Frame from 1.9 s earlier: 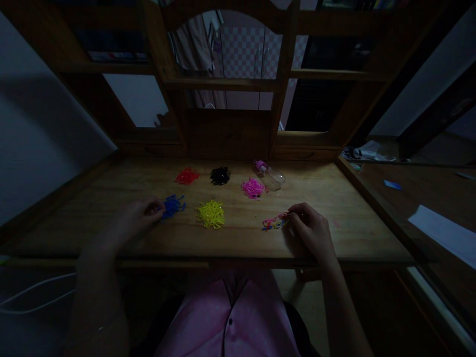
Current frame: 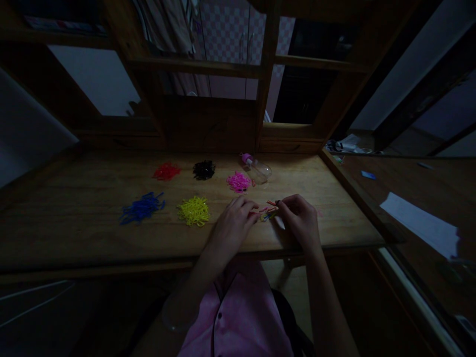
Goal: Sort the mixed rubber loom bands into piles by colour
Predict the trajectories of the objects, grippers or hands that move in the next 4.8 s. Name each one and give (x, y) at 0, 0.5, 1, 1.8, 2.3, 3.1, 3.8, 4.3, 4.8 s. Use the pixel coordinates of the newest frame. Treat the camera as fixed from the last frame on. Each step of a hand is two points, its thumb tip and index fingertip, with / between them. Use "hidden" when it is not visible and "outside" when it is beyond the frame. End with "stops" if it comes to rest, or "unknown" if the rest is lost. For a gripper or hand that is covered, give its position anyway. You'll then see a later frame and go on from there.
left hand: (257, 213)/(259, 211) (252, 217)/(253, 215) (252, 218)/(255, 217) (260, 214)/(263, 214) (266, 218)/(270, 217) (261, 217)/(261, 217) (259, 218)/(262, 221) (255, 221)/(253, 219) (254, 210)/(252, 211)
right hand: (280, 202)/(281, 205) (282, 202)/(278, 204) (281, 203)/(277, 201) (284, 203)/(278, 201) (284, 203)/(278, 201) (286, 204)/(281, 207) (286, 204)/(281, 207) (284, 204)/(280, 207) (275, 213)/(276, 212)

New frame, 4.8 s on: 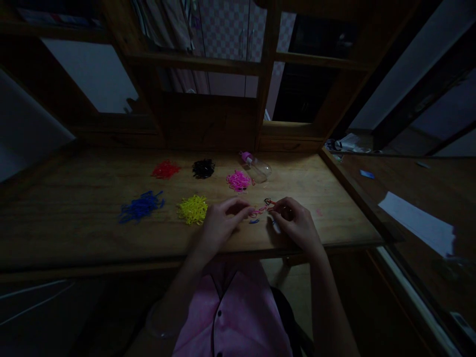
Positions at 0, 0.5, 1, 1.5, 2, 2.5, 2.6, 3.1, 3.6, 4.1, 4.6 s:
small bunch of yellow loom bands: (251, 211) (255, 216) (254, 213) (253, 213) (250, 210) (193, 205) (193, 204) hidden hidden hidden hidden
left hand: (254, 209)/(252, 210) (253, 218)/(253, 211) (251, 215)/(252, 212) (251, 214)/(253, 211) (248, 216)/(248, 211) (189, 208)/(195, 206) (191, 208)/(198, 205) (250, 213)/(256, 207) (250, 217)/(250, 219) (251, 208)/(252, 203) (251, 205)/(252, 207)
right hand: (275, 213)/(276, 211) (275, 212)/(274, 213) (276, 210)/(279, 209) (258, 217)/(257, 215) (261, 214)/(257, 211) (301, 195)/(294, 198) (299, 195)/(293, 198) (296, 198)/(290, 201) (282, 205)/(284, 191) (276, 210)/(274, 205) (278, 208)/(277, 203)

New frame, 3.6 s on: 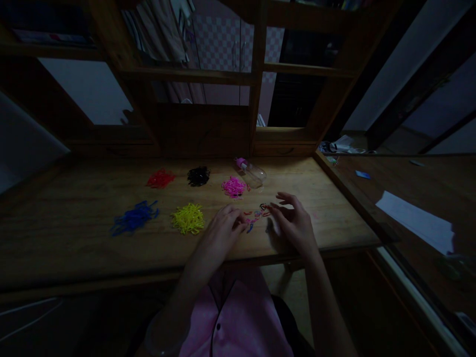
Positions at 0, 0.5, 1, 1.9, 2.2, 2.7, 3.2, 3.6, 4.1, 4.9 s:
small bunch of red loom bands: (248, 213) (244, 210) (246, 212) (251, 212) (256, 212) (257, 219) (237, 231) (148, 188) (157, 175) hidden
left hand: (246, 223)/(245, 226) (247, 213)/(248, 209) (246, 211)/(247, 213) (248, 215)/(250, 214) (252, 215)/(252, 212) (255, 225)/(257, 219) (230, 235)/(232, 234) (149, 189)/(148, 190) (156, 170)/(157, 174) (249, 230)/(251, 229)
right hand: (277, 209)/(278, 196) (271, 215)/(269, 210) (273, 212)/(272, 208) (275, 209)/(271, 204) (267, 216)/(263, 215) (263, 223)/(257, 221) (274, 216)/(275, 207) (284, 203)/(283, 202) (285, 205)/(283, 204) (285, 206)/(282, 208)

